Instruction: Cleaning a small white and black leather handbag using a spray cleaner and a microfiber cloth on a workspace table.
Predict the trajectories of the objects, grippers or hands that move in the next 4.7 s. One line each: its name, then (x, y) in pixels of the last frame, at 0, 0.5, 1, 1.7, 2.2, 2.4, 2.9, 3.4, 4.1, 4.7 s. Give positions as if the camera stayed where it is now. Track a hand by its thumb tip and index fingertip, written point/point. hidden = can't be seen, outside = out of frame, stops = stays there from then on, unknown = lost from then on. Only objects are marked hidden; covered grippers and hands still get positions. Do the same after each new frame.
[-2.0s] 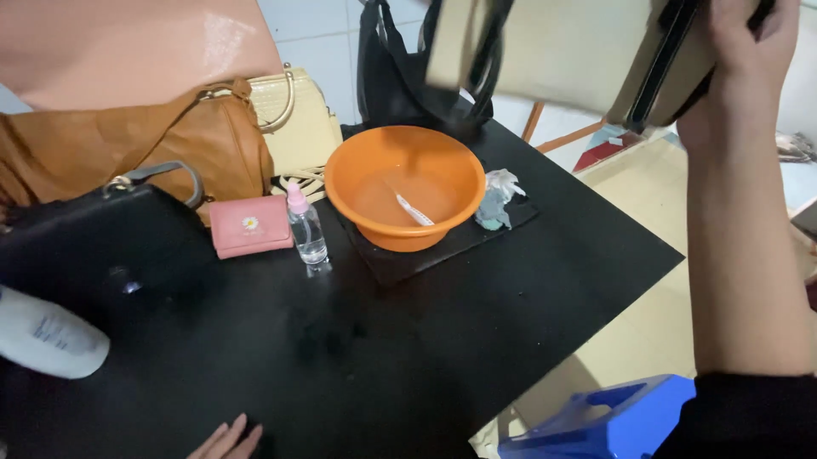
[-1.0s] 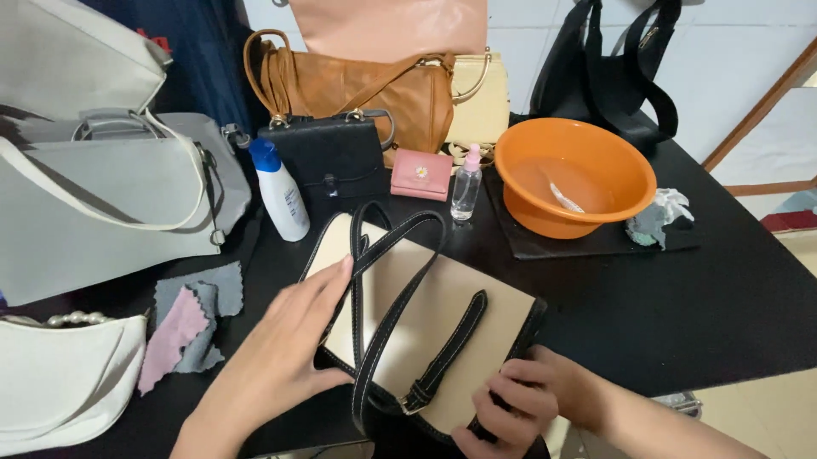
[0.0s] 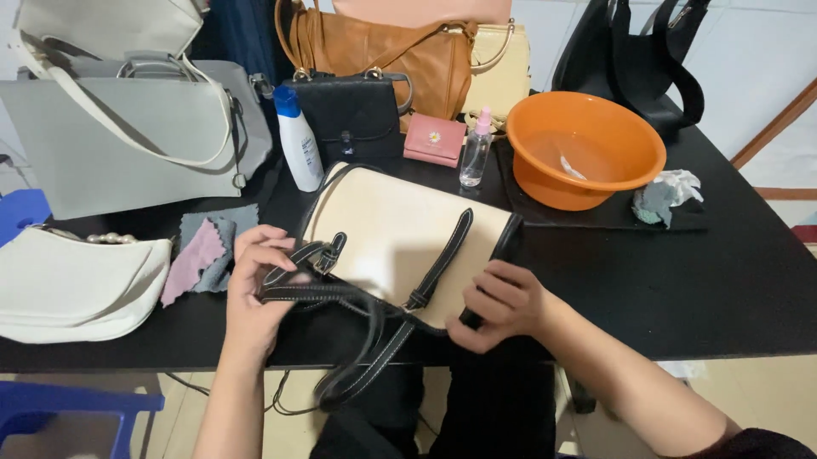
cream handbag with black straps: (406, 252) (436, 215) (420, 217) (408, 240) (420, 242) (443, 235) (426, 196) (426, 176) (406, 185) (425, 289)
left hand: (310, 273)/(289, 273) (243, 394)/(235, 397) unknown
right hand: (461, 306)/(472, 324) (480, 267)/(477, 276) (482, 253)/(523, 219) (504, 257)/(511, 253) (539, 265)/(545, 248) (562, 251)/(582, 203) (504, 205)/(536, 178) (532, 147)/(534, 141) (511, 142)/(495, 146) (478, 182)/(477, 198)

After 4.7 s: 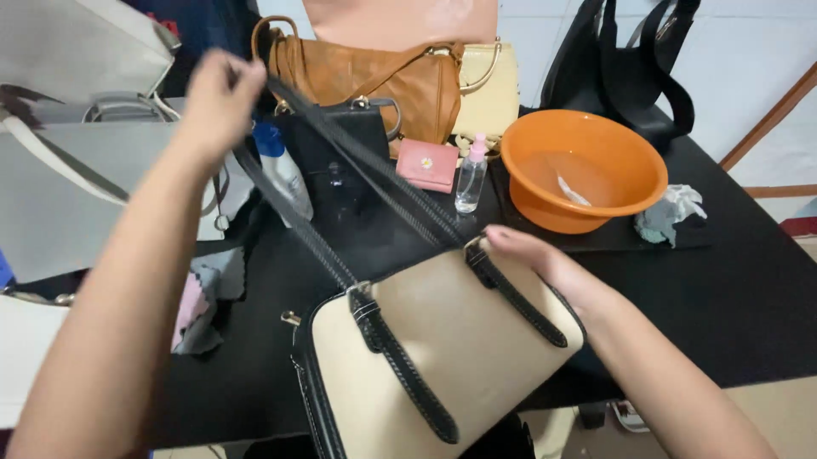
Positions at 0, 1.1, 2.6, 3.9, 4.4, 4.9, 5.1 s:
cream handbag with black straps: (434, 351) (420, 291) (423, 256) (400, 207) stops
clear spray bottle with pink nozzle: (471, 179) (471, 179) (535, 161) (448, 183) (440, 202) (442, 211) (457, 206)
left hand: (257, 59)/(247, 77) (358, 64)/(347, 31) (330, 240)/(311, 210) (324, 198)/(314, 180) (322, 193)/(314, 181) (323, 185)/(317, 179) (322, 183)/(318, 178)
right hand: (486, 234)/(485, 248) (464, 197)/(461, 230) (558, 125)/(516, 122) (453, 197)/(432, 152) (453, 223)/(425, 176) (454, 224)/(428, 183) (451, 221)/(432, 173)

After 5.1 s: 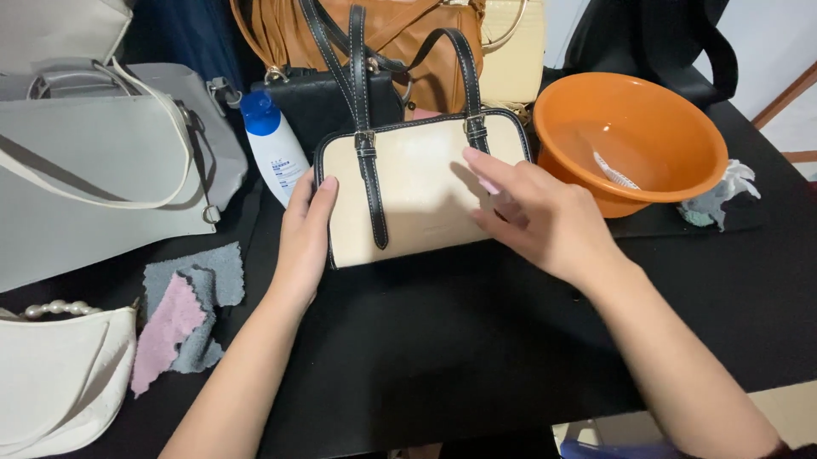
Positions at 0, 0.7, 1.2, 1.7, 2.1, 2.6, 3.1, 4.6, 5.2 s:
clear spray bottle with pink nozzle: (500, 199) (513, 207) (523, 213) (570, 180) (565, 186) (572, 190) (440, 183) (533, 223) (808, 265)
left hand: (330, 170)/(322, 161) (334, 178)/(308, 155) (455, 257)/(455, 179) (454, 255)/(468, 199) (450, 255)/(460, 201) (434, 255)/(435, 190) (390, 258)/(327, 141) (386, 220)/(347, 149) (433, 256)/(433, 185)
right hand: (485, 212)/(466, 157) (469, 247)/(464, 225) (503, 218)/(507, 175) (543, 179)/(551, 138) (541, 187)/(545, 138) (548, 190)/(543, 157) (419, 174)/(412, 147) (526, 204)/(520, 174) (794, 242)/outside

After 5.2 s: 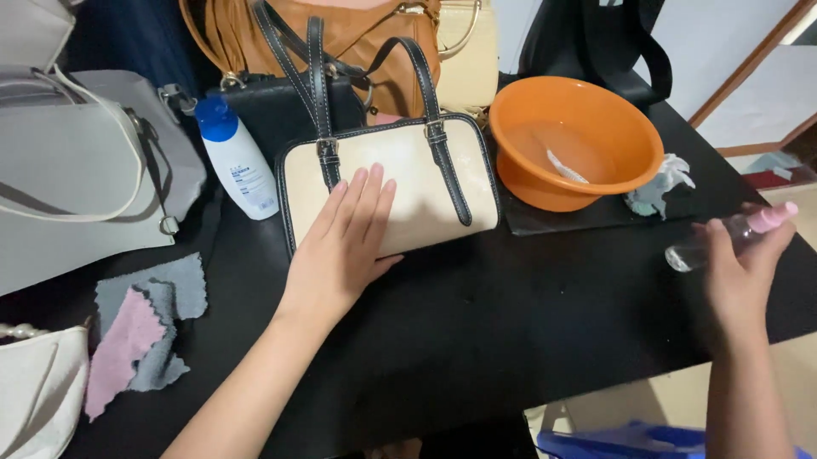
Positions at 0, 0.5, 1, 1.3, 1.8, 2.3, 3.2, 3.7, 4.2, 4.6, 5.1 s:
small white cleaning brush: (563, 167) (563, 167) (563, 167) (563, 167) (561, 161) (560, 156) (640, 28) (615, 44) (687, 34) (705, 33) (603, 160)
left hand: (397, 252)/(391, 181) (390, 250)/(417, 212) (375, 250)/(366, 228) (357, 235)/(348, 212) (322, 206)/(260, 150) (319, 206)/(268, 149) (309, 204)/(280, 166) (311, 205)/(283, 167) (312, 203)/(286, 174) stops
right hand: (717, 221)/(746, 208) (691, 222)/(777, 202) (371, 189)/(360, 131) (374, 240)/(353, 187) (501, 182)/(495, 171) (562, 168)/(562, 158) (671, 61)/(663, 42) (661, 74)/(646, 57) (704, 84)/(692, 55) (716, 78)/(714, 47) (631, 163)/(616, 154)

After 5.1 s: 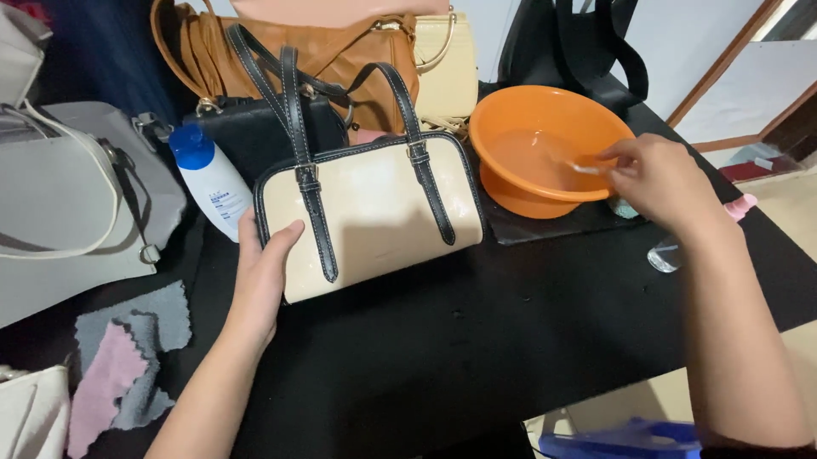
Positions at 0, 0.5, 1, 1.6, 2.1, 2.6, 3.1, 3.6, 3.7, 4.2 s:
small white cleaning brush: (585, 167) (553, 175) stops
crumpled gray-green microfiber cloth: (623, 207) (623, 207) (619, 204) (533, 156) (435, 170) (458, 224) (444, 184) (485, 141) (405, 128) (364, 270)
left hand: (294, 225)/(269, 198) (294, 225)/(269, 196) (295, 214)/(265, 202) (293, 213)/(264, 201) (289, 210)/(261, 194) (287, 209)/(257, 191) (285, 208)/(263, 193) (283, 207)/(258, 189) (283, 208)/(258, 188) (286, 204)/(261, 181)
right hand: (613, 169)/(598, 160) (683, 146)/(659, 146) (601, 207)/(620, 197) (520, 179)/(521, 134) (450, 187)/(438, 176) (485, 227)/(474, 219) (471, 218)/(432, 197) (509, 149)/(479, 124) (442, 157)/(411, 124) (396, 278)/(361, 275)

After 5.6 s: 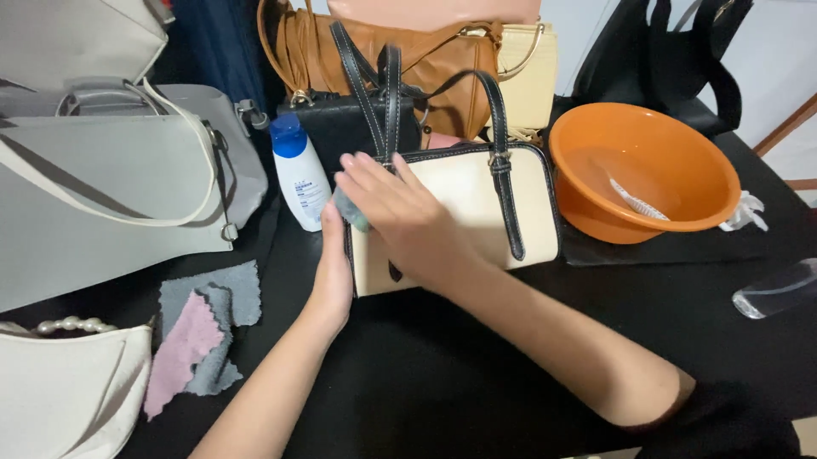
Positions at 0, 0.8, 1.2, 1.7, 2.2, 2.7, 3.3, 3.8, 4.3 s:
crumpled gray-green microfiber cloth: (352, 208) (423, 304) (493, 288) (415, 178) (421, 233) (462, 225) (428, 180) (459, 221) (464, 153)
left hand: (330, 195)/(337, 176) (364, 205)/(345, 182) (374, 211)/(346, 184) (389, 213)/(347, 185) (386, 214)/(343, 189) (380, 211)/(348, 188) stops
right hand: (359, 203)/(338, 181) (445, 310)/(423, 307) (533, 291)/(499, 278) (417, 201)/(403, 165) (430, 284)/(408, 255) (489, 258)/(469, 233) (420, 231)/(399, 196) (474, 265)/(451, 235) (443, 208)/(433, 169)

